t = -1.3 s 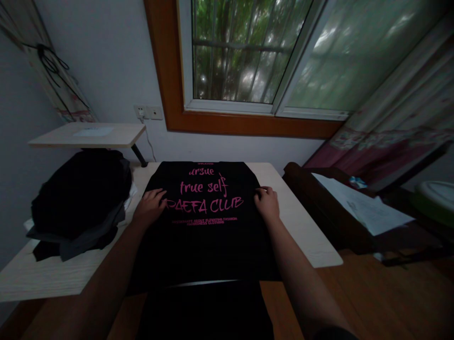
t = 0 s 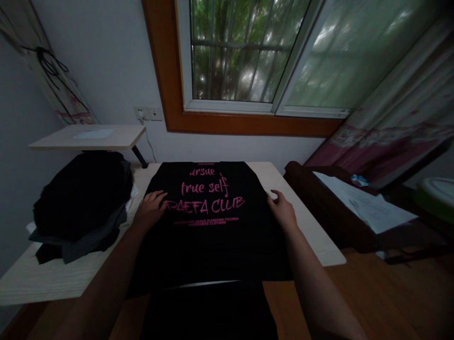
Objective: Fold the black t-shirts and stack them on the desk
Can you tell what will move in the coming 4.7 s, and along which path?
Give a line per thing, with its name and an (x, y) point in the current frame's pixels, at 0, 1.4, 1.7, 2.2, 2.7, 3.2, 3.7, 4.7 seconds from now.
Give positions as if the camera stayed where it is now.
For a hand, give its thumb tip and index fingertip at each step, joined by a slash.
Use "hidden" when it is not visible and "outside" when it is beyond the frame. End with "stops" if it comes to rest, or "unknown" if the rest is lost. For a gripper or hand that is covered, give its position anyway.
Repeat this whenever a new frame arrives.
black t-shirt with pink lettering: (206, 219) (180, 219) (182, 219) (191, 220) (220, 225) stops
left hand: (166, 202)/(168, 194) (167, 203)/(168, 196) (166, 203)/(168, 196) (174, 211)/(176, 200) (199, 243)/(206, 226) (194, 198)/(197, 194) (195, 201)/(200, 193) (228, 216)/(233, 205)
right hand: (269, 198)/(271, 192) (195, 198)/(191, 193) (209, 197)/(214, 183) (220, 204)/(218, 195) (254, 219)/(250, 216) (242, 189)/(239, 185) (213, 175)/(215, 172) (229, 172)/(226, 162)

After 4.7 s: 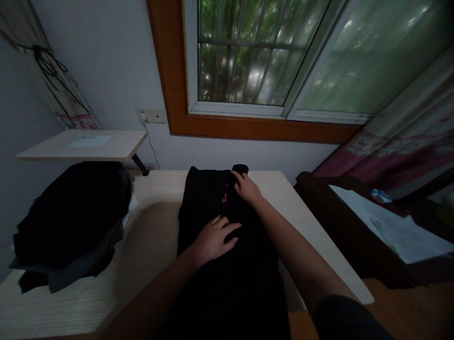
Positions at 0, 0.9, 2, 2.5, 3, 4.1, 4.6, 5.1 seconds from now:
black t-shirt with pink lettering: (227, 244) (228, 247) (219, 248) (220, 246) (218, 257) (218, 254) (217, 251) (215, 243)
left hand: (235, 239)/(241, 226) (238, 233)/(243, 221) (178, 209)/(176, 203) (185, 211)/(185, 200) (181, 235)/(180, 229) (191, 189)/(189, 187) (192, 211)/(193, 191) (190, 175)/(184, 161)
right hand: (236, 184)/(232, 172) (244, 171)/(241, 168) (230, 197)/(229, 189) (242, 221)/(236, 217) (249, 271)/(248, 267) (233, 181)/(234, 173) (235, 207)/(230, 203) (234, 179)/(232, 166)

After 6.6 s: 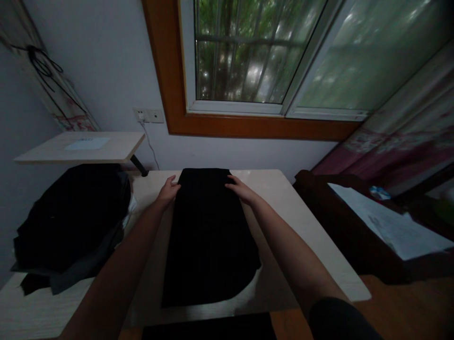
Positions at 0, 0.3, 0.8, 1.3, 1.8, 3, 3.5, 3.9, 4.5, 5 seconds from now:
black t-shirt with pink lettering: (209, 234) (209, 234) (210, 226) (210, 220) (211, 223) (212, 230) (214, 229) (215, 233) (211, 231) (208, 235)
left hand: (182, 184)/(176, 176) (186, 201)/(185, 190) (188, 195)/(189, 187) (186, 205)/(184, 191) (184, 233)/(188, 215) (178, 245)/(183, 234) (214, 241)/(226, 231) (197, 237)/(208, 233) (173, 261)/(186, 257) (162, 271)/(174, 267)
right hand: (225, 184)/(226, 175) (231, 204)/(227, 200) (234, 200)/(229, 193) (240, 210)/(235, 205) (254, 241)/(249, 216) (264, 252)/(264, 235) (258, 252)/(257, 241) (270, 256)/(270, 256) (255, 280)/(245, 279) (253, 290)/(239, 289)

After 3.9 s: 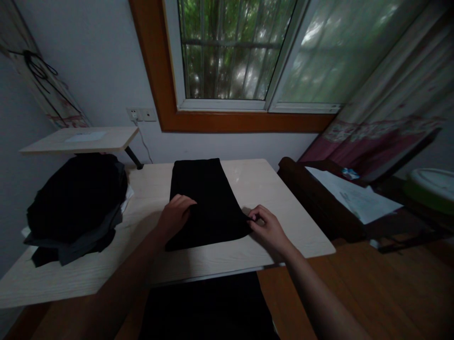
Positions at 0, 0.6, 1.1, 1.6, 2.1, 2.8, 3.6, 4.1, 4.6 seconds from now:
left hand: (188, 210)/(198, 207) (168, 231)/(180, 228) (159, 238)/(169, 236) (169, 239)/(175, 234) (168, 243)/(171, 220) (168, 244)/(175, 229) (172, 235)/(177, 217) (171, 226)/(173, 213) (168, 232)/(171, 219)
right hand: (250, 221)/(250, 221) (239, 241)/(230, 240) (237, 247)/(225, 246) (231, 228)/(227, 219) (229, 231)/(227, 228) (234, 230)/(242, 236) (230, 227)/(227, 223) (235, 214)/(236, 215) (233, 228)/(235, 223)

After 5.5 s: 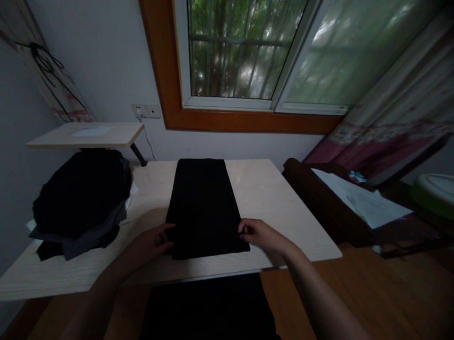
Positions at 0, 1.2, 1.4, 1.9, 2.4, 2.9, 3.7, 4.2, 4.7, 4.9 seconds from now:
black t-shirt with pink lettering: (204, 209) (202, 208) (202, 208) (201, 209) (203, 217) stops
left hand: (172, 243)/(176, 227) (167, 242)/(174, 237) (168, 227)/(172, 218) (175, 222)/(174, 203) (173, 239)/(179, 219) (177, 207)/(175, 196) (171, 200)/(175, 192) (190, 214)/(195, 202) (180, 215)/(181, 203) (181, 208)/(182, 197)
right hand: (244, 238)/(240, 235) (235, 250)/(239, 249) (234, 245)/(241, 250) (234, 232)/(230, 215) (240, 252)/(234, 251) (237, 214)/(235, 205) (236, 213)/(233, 207) (236, 212)/(234, 209) (222, 214)/(219, 203) (223, 214)/(220, 204)

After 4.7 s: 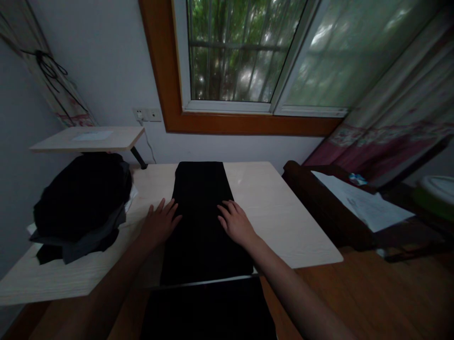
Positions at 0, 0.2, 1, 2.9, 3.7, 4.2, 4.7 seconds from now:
left hand: (179, 218)/(180, 206) (181, 211)/(182, 199) (169, 204)/(178, 194) (162, 222)/(169, 219) (175, 228)/(174, 204) (176, 223)/(174, 196) (175, 199)/(170, 190)
right hand: (221, 217)/(218, 206) (222, 217)/(219, 207) (239, 217)/(228, 207) (243, 204)/(240, 207) (241, 247)/(235, 241) (236, 224)/(230, 220) (231, 209)/(230, 206)

